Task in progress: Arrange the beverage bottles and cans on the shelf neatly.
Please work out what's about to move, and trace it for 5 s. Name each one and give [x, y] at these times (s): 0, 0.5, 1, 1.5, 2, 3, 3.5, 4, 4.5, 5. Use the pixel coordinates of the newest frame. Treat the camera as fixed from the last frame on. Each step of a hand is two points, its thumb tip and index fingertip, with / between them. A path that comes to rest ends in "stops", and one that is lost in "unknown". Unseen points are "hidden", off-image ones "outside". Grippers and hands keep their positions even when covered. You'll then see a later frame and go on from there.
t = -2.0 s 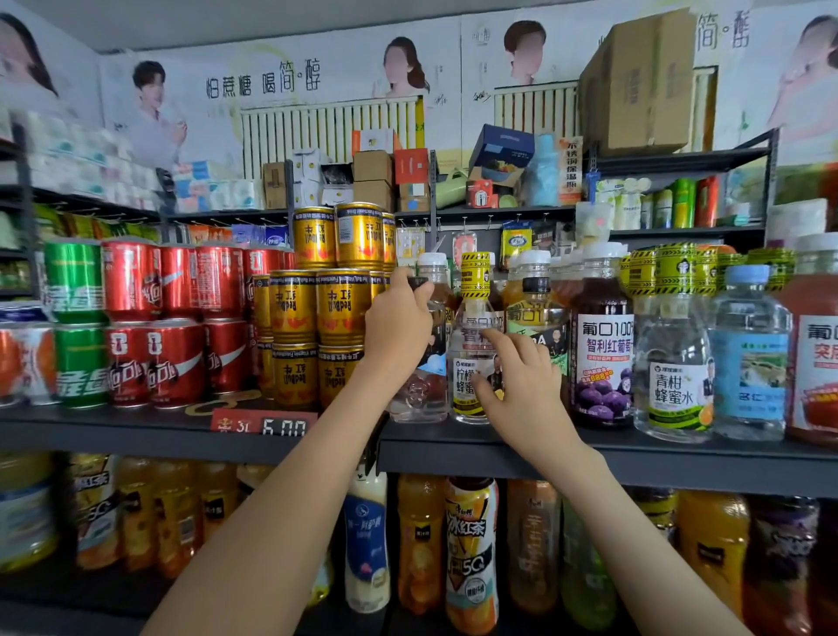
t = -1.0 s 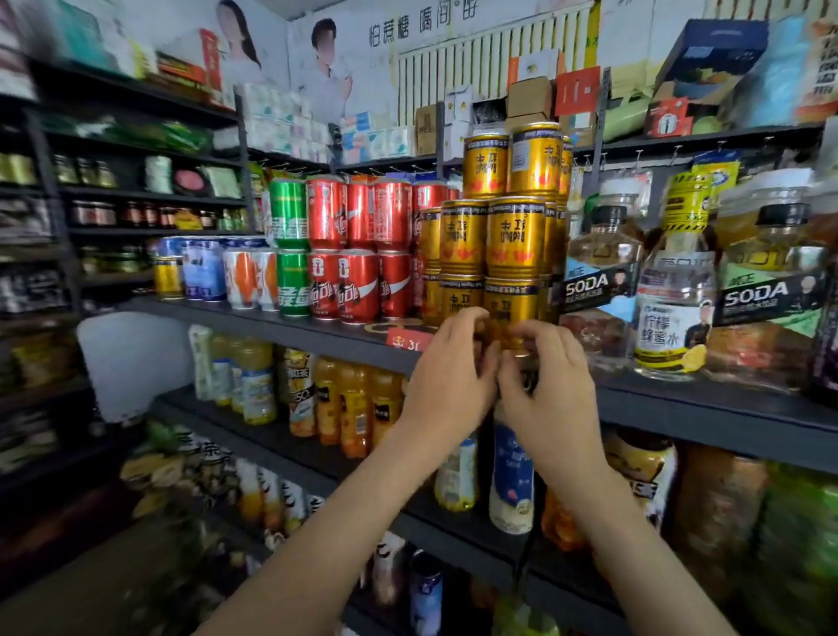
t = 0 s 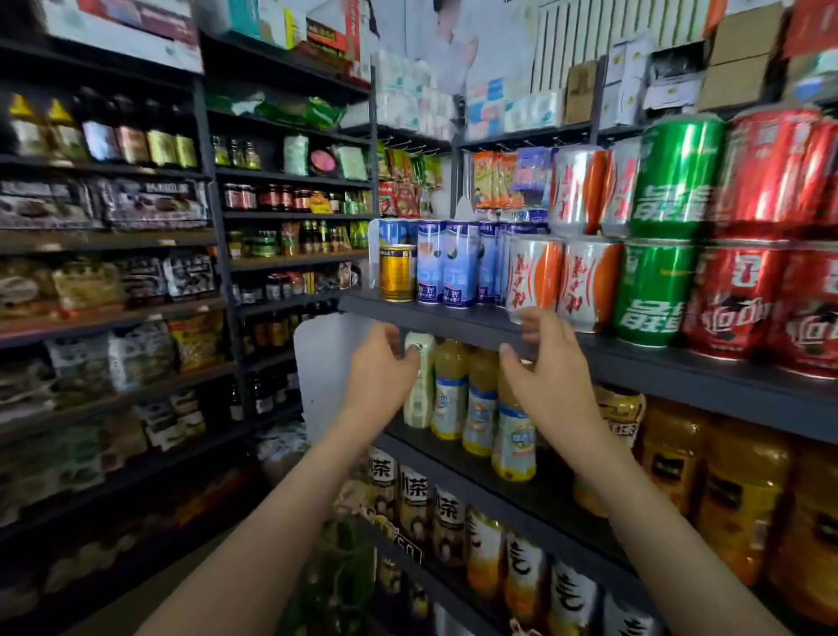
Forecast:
short gold drink can: [398, 273] [390, 270] [388, 249] [673, 288] outside outside outside outside stops
left hand: [412, 341]/[400, 336] [404, 276]/[376, 263] [412, 260]/[373, 233] [696, 335]/[627, 238] [799, 319]/[773, 248] outside outside outside unknown
right hand: [502, 343]/[512, 308] [431, 296]/[437, 273] [399, 274]/[428, 244] [604, 316]/[649, 267] outside outside outside outside unknown

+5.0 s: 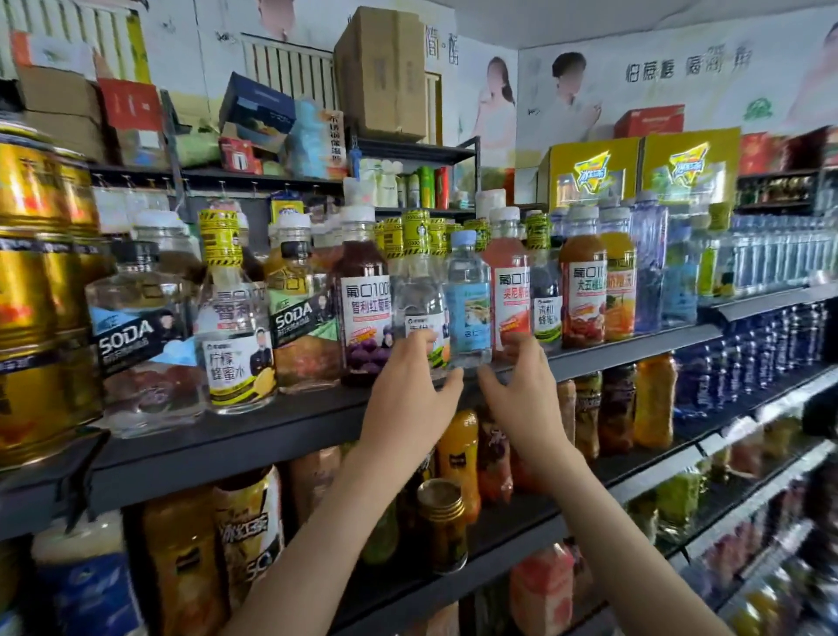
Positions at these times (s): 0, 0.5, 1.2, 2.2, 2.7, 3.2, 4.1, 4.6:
brown hawthorn juice bottle: [583, 281] [583, 281] [590, 276] [509, 265] [2, 324] outside [76, 323] [163, 316]
clear soda bottle with blue and black label: [144, 341] [144, 341] [144, 341] [144, 341] [144, 341] [170, 326] [278, 281] [312, 309]
left hand: [461, 361]/[438, 326] [581, 334]/[557, 308] [599, 309]/[580, 292] [564, 314]/[494, 276] [85, 342]/[10, 322] [44, 357]/outside [129, 336]/[92, 317] [208, 325]/[148, 320]
right hand: [483, 362]/[503, 332] [589, 332]/[617, 308] [566, 324]/[601, 313] [478, 357]/[495, 307] [154, 385]/[196, 320] [103, 392]/[217, 330] [237, 339]/[314, 288] [275, 357]/[343, 302]

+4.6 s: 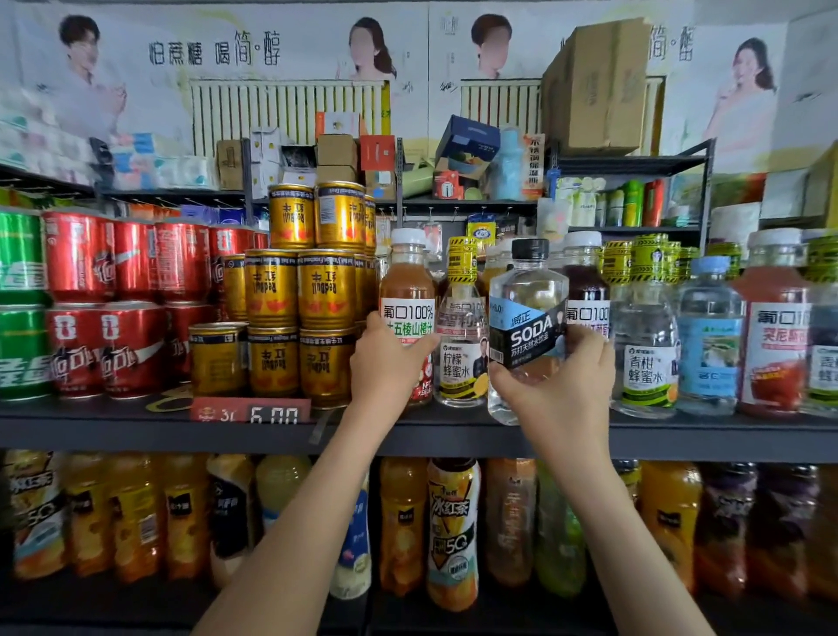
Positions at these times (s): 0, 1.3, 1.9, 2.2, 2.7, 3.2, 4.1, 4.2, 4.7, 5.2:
brown hawthorn juice bottle: [407, 320] hidden hidden hidden hidden hidden hidden hidden [459, 312] [459, 312]
clear soda bottle with blue and black label: [528, 328] outside outside outside outside stops
orange juice bottle: outside outside outside outside outside outside [426, 335] [418, 339] [445, 334] [460, 323]
left hand: [437, 331]/[396, 322] outside outside outside outside outside [473, 349]/[452, 338] [461, 353]/[441, 342] [481, 343]/[460, 327] [498, 335]/[480, 318]
right hand: [493, 367]/[558, 325] outside outside outside outside outside [542, 374]/[555, 344] [530, 358]/[545, 324] [514, 275]/[510, 271] [506, 278]/[517, 274]

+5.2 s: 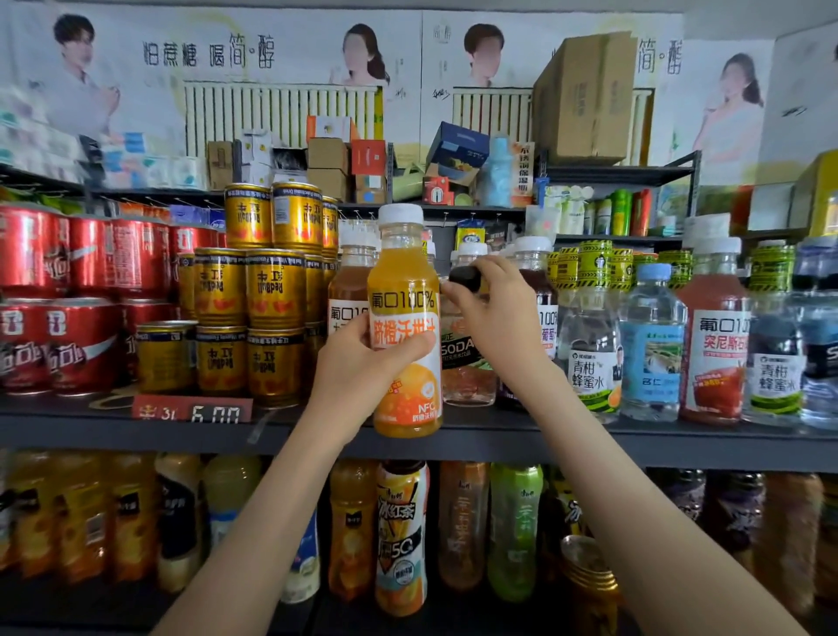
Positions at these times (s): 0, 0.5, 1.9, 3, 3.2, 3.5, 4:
orange juice bottle: [405, 324] [452, 317] [470, 327] stops
clear soda bottle with green and black label: [466, 341] [565, 346] [801, 386] outside outside outside outside
left hand: [430, 336]/[414, 319] [493, 327]/[462, 312] outside/[816, 381] outside outside outside outside
right hand: [447, 280]/[461, 276] [567, 241]/[571, 245] outside outside outside outside outside

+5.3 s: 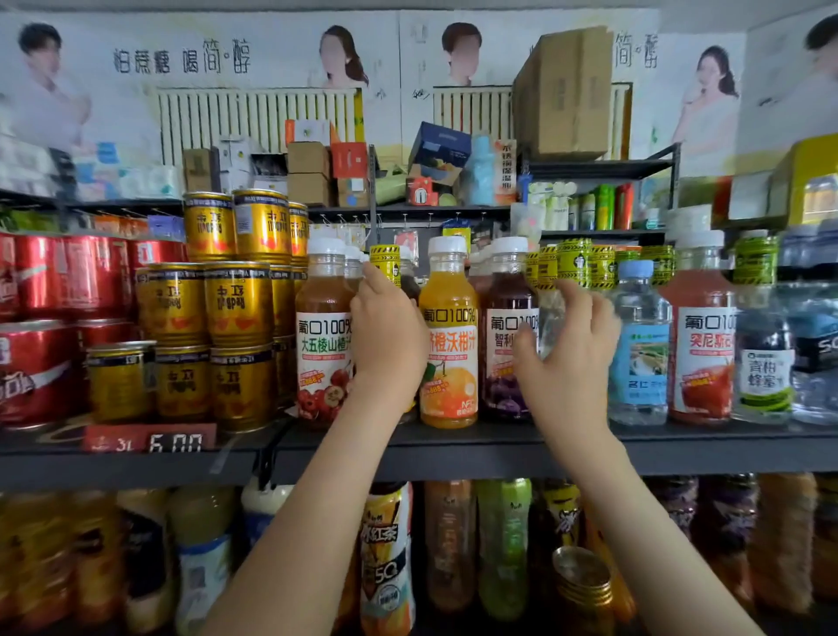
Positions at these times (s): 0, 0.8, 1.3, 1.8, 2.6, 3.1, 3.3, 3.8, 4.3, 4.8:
lemon honey water bottle with yellow cap: [386, 328] [395, 332] [406, 351] [463, 375] [581, 340] [590, 340] [593, 340] [603, 317] stops
green citrus honey water bottle: [568, 321] [578, 338] [575, 340] [606, 340] [763, 357] [746, 363] [731, 362] [650, 374] [609, 358] [624, 366]
left hand: [407, 296]/[359, 253] [411, 274]/[371, 251] [438, 271]/[432, 259] [497, 302]/[485, 275] [616, 270]/[557, 254] [618, 302]/[563, 256] [618, 337]/[569, 275] [723, 386]/[661, 358] [665, 352]/[621, 337] [683, 358]/[639, 342]
right hand: [526, 324]/[554, 283] [563, 278]/[598, 261] [562, 278]/[591, 254] [607, 267]/[629, 242] [759, 270]/[779, 238] [741, 280]/[759, 246] [732, 277]/[749, 244] [645, 291]/[653, 280] [656, 287]/[672, 258] [689, 309]/[728, 281]

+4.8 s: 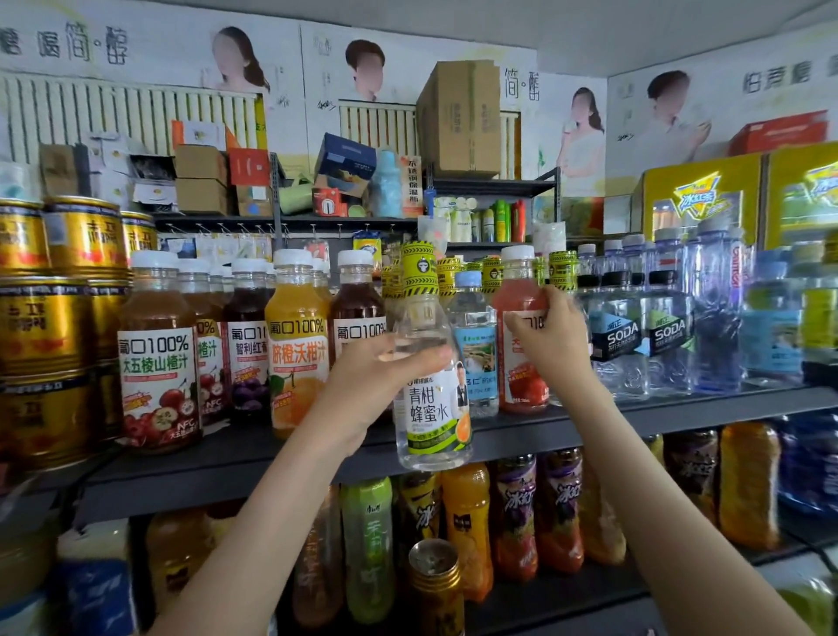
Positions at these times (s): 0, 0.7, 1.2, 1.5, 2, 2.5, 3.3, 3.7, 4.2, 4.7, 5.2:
green citrus honey water bottle: [429, 365] [460, 355] [466, 353] [436, 361] [210, 386] [177, 374] [402, 408] [501, 377] [483, 356] [491, 359] [498, 367]
red pomegranate juice bottle: [521, 333] [537, 327] [575, 324] [547, 341] [355, 381] [317, 374] [539, 408] [621, 349] [539, 332] stops
left hand: [459, 355]/[446, 343] [488, 346]/[477, 338] [510, 341]/[472, 333] [460, 351]/[454, 349] [248, 378]/[236, 358] [216, 377]/[184, 347] [424, 407]/[424, 391] [541, 367]/[498, 357] [507, 343]/[491, 335] [506, 356]/[500, 352] [530, 350]/[489, 343]
right hand: [507, 312]/[539, 288] [503, 318]/[547, 272] [534, 307]/[582, 271] [503, 327]/[514, 306] [335, 361]/[352, 340] [316, 353]/[348, 323] [517, 389]/[535, 362] [576, 338]/[595, 294] [509, 325]/[550, 285] [575, 294]/[601, 255] [551, 282]/[562, 272]

